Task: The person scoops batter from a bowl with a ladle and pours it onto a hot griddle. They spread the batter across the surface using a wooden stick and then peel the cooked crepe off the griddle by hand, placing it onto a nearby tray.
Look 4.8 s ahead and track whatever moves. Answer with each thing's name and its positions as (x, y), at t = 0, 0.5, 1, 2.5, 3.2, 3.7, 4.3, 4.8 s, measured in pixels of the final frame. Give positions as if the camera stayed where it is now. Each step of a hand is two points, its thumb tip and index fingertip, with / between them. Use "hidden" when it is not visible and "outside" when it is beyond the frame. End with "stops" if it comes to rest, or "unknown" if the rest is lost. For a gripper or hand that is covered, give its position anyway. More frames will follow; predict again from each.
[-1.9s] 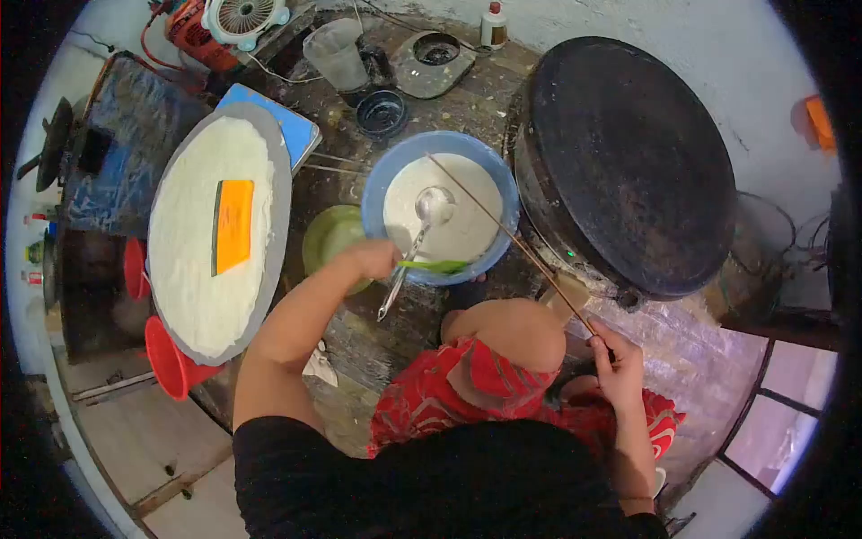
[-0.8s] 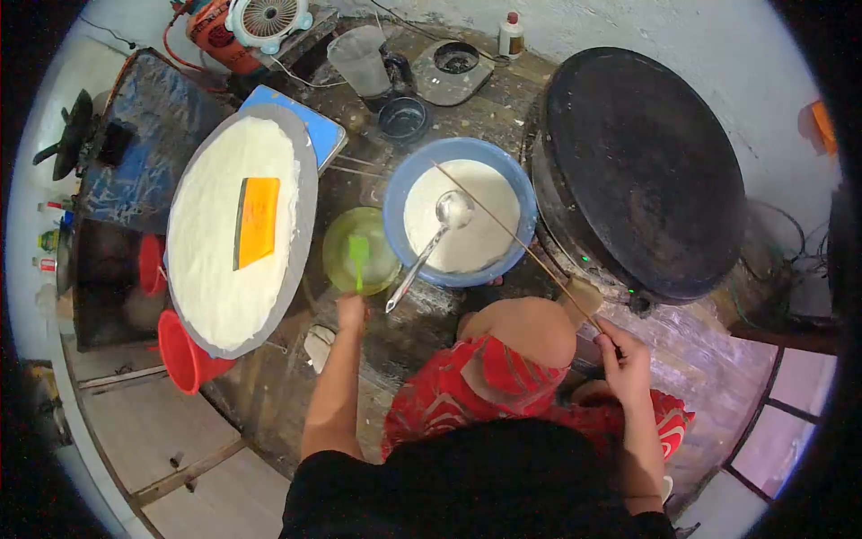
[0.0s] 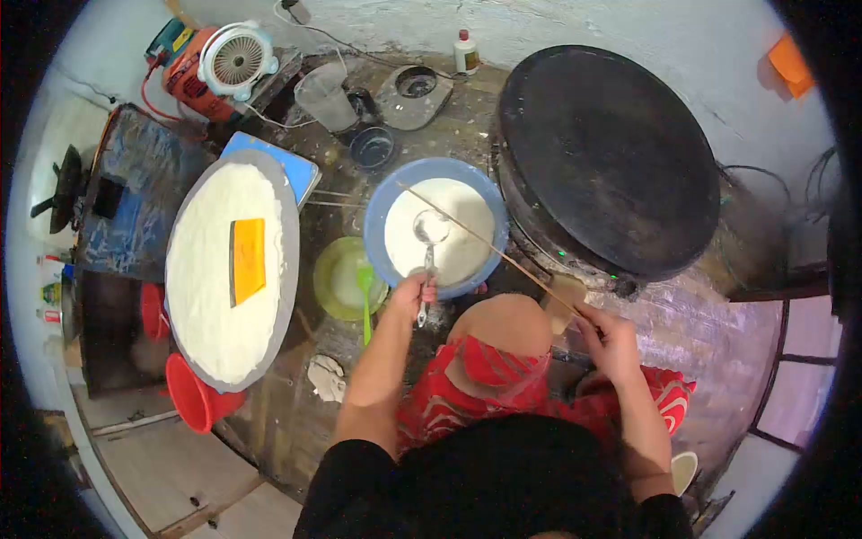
metal ladle: (428, 263) (406, 254) (432, 264) (403, 261) (414, 265) (416, 193) (531, 124) (525, 123)
long flat wooden stick: (501, 255) (507, 256) (523, 256) (523, 256) (529, 227) (588, 204) (628, 161) (606, 156)
left hand: (427, 273)/(437, 277) (396, 282)/(393, 282) (419, 283)/(416, 284) (397, 297)/(393, 295) (394, 298)/(413, 296) (398, 241)/(418, 238) (539, 145)/(540, 139) (541, 164)/(534, 149)
right hand: (587, 324)/(585, 309) (596, 331)/(596, 311) (605, 332)/(604, 313) (600, 333)/(600, 317) (598, 328)/(607, 310) (642, 327)/(643, 316) (673, 250)/(673, 219) (644, 216)/(641, 192)

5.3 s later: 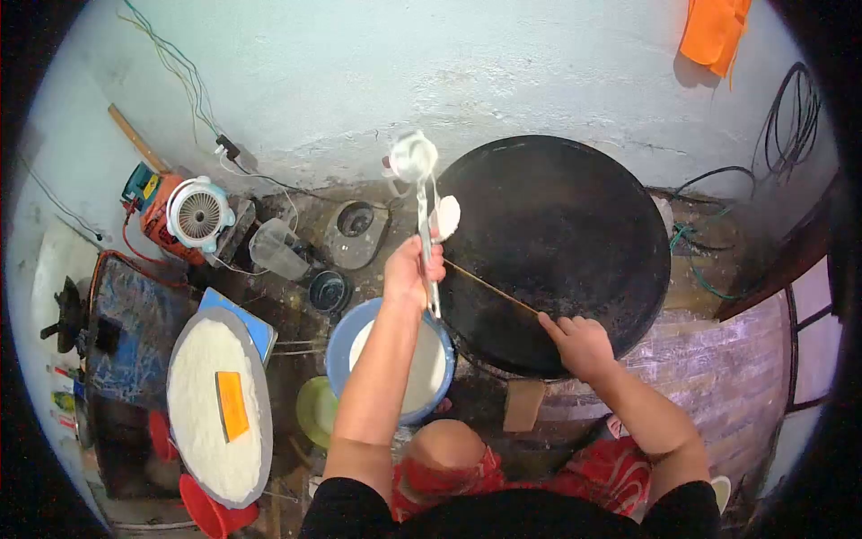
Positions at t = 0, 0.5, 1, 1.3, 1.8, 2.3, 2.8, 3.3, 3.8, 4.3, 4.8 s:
metal ladle: (424, 222) (393, 248) (379, 375) (388, 380) (389, 377) (391, 377) (391, 379) (392, 378) (392, 377) (390, 378) (364, 382)
long flat wooden stick: (501, 292) (478, 258) (495, 239) (505, 223) (510, 218) (530, 198) (517, 195) (573, 192) (539, 218) (593, 189) (645, 218)
left hand: (423, 237)/(438, 231) (390, 268)/(410, 250) (379, 395)/(389, 384) (390, 399)/(398, 389) (391, 396)/(397, 388) (388, 400)/(397, 389) (392, 398)/(400, 389) (391, 398)/(398, 389) (391, 396)/(399, 386) (386, 399)/(380, 400) (362, 396)/(359, 399)
right hand: (566, 340)/(549, 314) (532, 305)/(521, 282) (534, 283)/(530, 262) (539, 272)/(535, 250) (547, 266)/(539, 245) (553, 245)/(554, 223) (542, 246)/(542, 217) (588, 250)/(593, 226) (563, 269)/(573, 242) (598, 232)/(606, 213) (655, 254)/(657, 238)

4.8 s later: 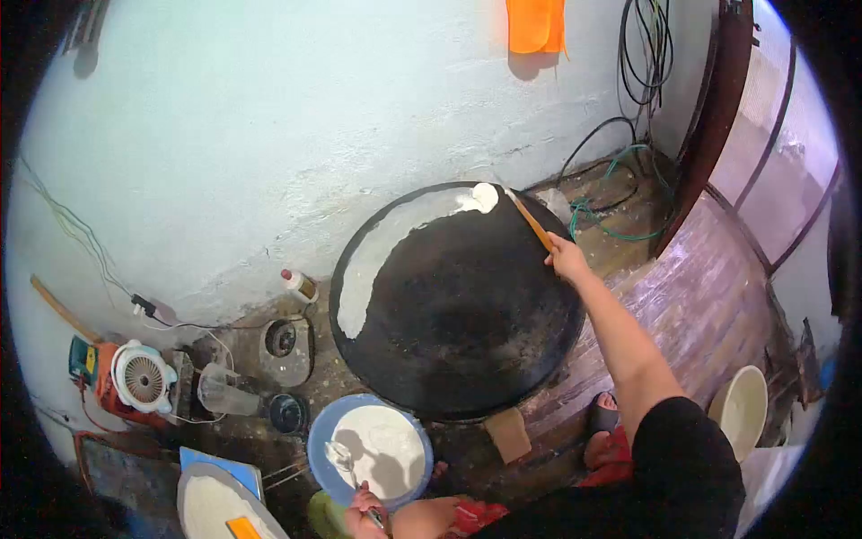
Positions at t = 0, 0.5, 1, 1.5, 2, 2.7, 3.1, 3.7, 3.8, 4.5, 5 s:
metal ladle: (354, 482) (338, 489) (343, 487) (343, 489) (343, 488) (340, 487) (338, 492) (335, 499) (332, 499) (323, 500) (324, 503)
long flat wooden stick: (532, 224) (511, 229) (517, 244) (480, 256) (478, 272) (440, 323) (428, 350) (453, 412) (453, 408) (390, 415) (385, 420)
left hand: (360, 495)/(358, 499) (347, 511)/(346, 512) (353, 501)/(356, 490) (348, 502)/(358, 491) (354, 503)/(361, 491) (347, 503)/(357, 492) (347, 505)/(356, 494) (341, 510)/(351, 499) (338, 511)/(350, 501) (332, 513)/(341, 504) (330, 515)/(341, 505)
right hand: (556, 250)/(552, 235) (539, 247)/(528, 240) (542, 270)/(535, 261) (507, 278)/(502, 268) (512, 293)/(507, 285) (476, 337)/(469, 327) (473, 360)/(463, 351) (516, 446)/(506, 428) (520, 453)/(513, 433) (416, 471)/(416, 433) (411, 464)/(408, 427)

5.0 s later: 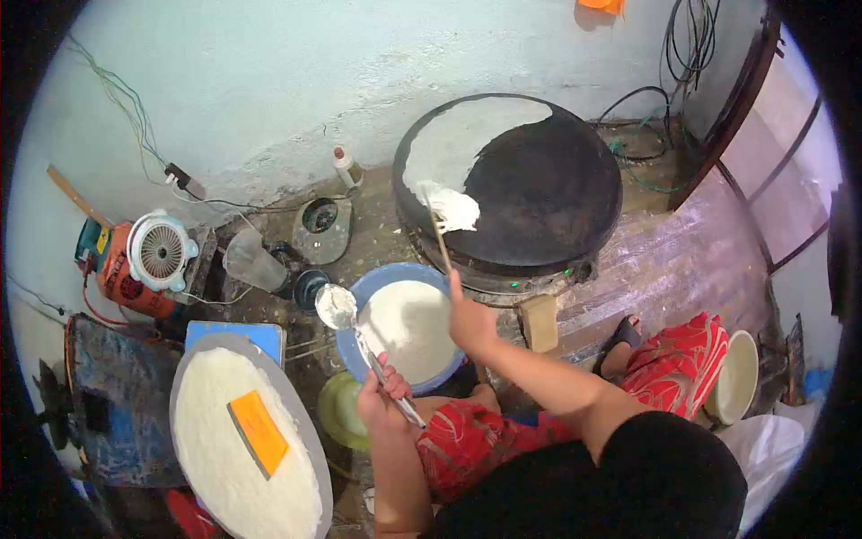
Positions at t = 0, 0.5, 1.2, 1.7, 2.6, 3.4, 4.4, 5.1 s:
metal ladle: (368, 353) (367, 353) (370, 351) (381, 343) (393, 332) (412, 314) (418, 298) (413, 298)
long flat wooden stick: (447, 263) (481, 259) (504, 278) (568, 253) (619, 226) (638, 199) (600, 141) (597, 141)
left hand: (372, 369)/(387, 356) (366, 370)/(383, 358) (373, 365)/(387, 354) (380, 359)/(398, 346) (395, 349)/(407, 339) (410, 331)/(426, 319) (419, 314)/(430, 305) (419, 323)/(419, 323)
right hand: (463, 317)/(468, 272) (481, 309)/(492, 270) (521, 335)/(523, 290) (579, 310)/(578, 275) (638, 262)/(631, 241) (658, 221)/(651, 203) (615, 155)/(605, 139) (610, 146)/(603, 141)

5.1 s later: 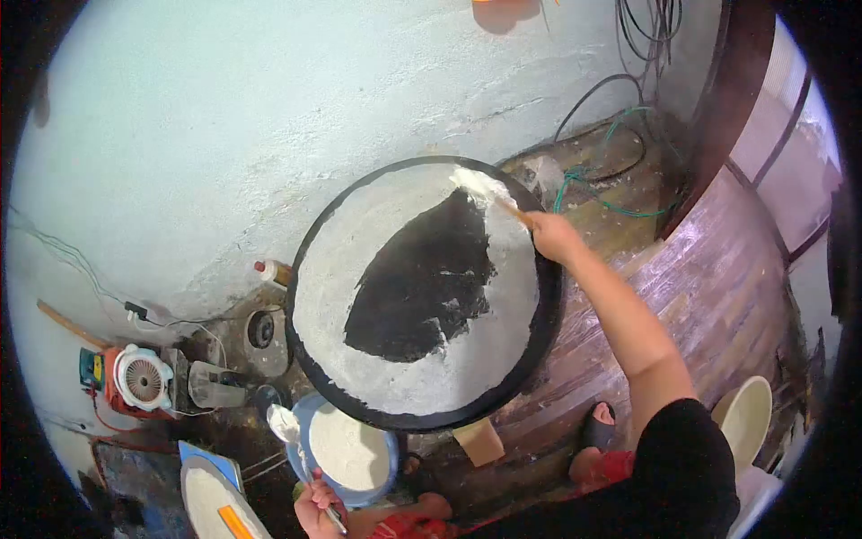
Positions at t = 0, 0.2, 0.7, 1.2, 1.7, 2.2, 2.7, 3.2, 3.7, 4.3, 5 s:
metal ladle: (304, 465) (305, 466) (303, 480) (302, 486) (300, 488) (296, 490) (298, 495) (298, 496) (298, 492) stops
long flat wooden stick: (523, 217) (524, 226) (488, 246) (470, 257) (428, 299) (445, 301) (453, 361) (424, 343) (432, 355) (487, 304) (510, 296)
left hand: (312, 486)/(310, 488) (312, 488)/(312, 491) (305, 493)/(316, 485) (304, 499)/(317, 491) (303, 500)/(314, 494) (300, 502)/(312, 495) (301, 504)/(311, 497) (303, 505)/(313, 498) (301, 502)/(311, 496) stops
right hand: (542, 221)/(533, 212) (533, 236)/(525, 226) (526, 268)/(516, 257) (493, 278)/(485, 267) (459, 316)/(448, 304) (483, 321)/(474, 307) (480, 369)/(464, 350) (466, 377)/(450, 355) (472, 387)/(459, 366) (522, 338)/(512, 318) (547, 334)/(544, 317)

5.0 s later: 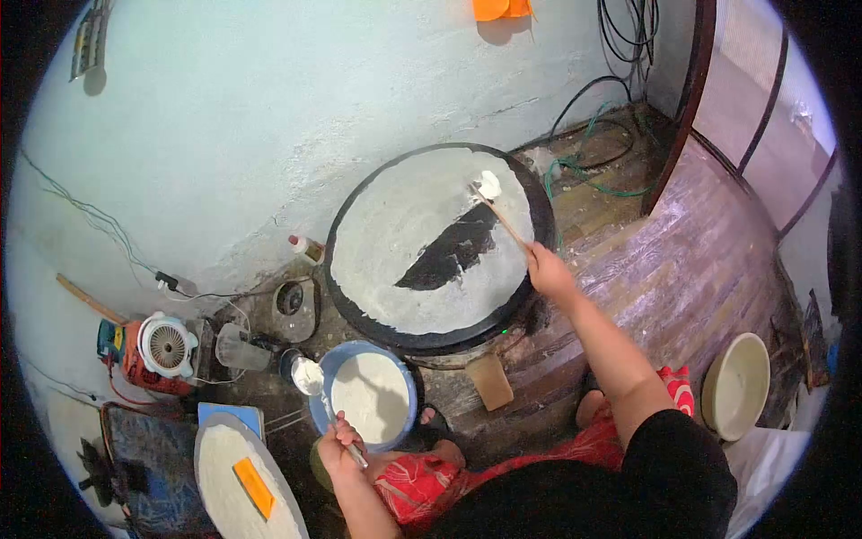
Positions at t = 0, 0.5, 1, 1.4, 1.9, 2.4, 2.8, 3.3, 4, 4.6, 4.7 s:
long flat wooden stick: (510, 230) (522, 215) (489, 251) (468, 278) (457, 300) (466, 308) (494, 282) (523, 257) (553, 264) (495, 301) (486, 311)
right hand: (541, 259)/(538, 248) (545, 233)/(540, 226) (520, 267)/(511, 260) (503, 290)/(497, 280) (494, 307)/(485, 301) (501, 335)/(486, 313) (528, 315)/(516, 294) (552, 301)/(546, 278) (578, 288)/(568, 278) (528, 324)/(522, 310) (520, 336)/(512, 322)

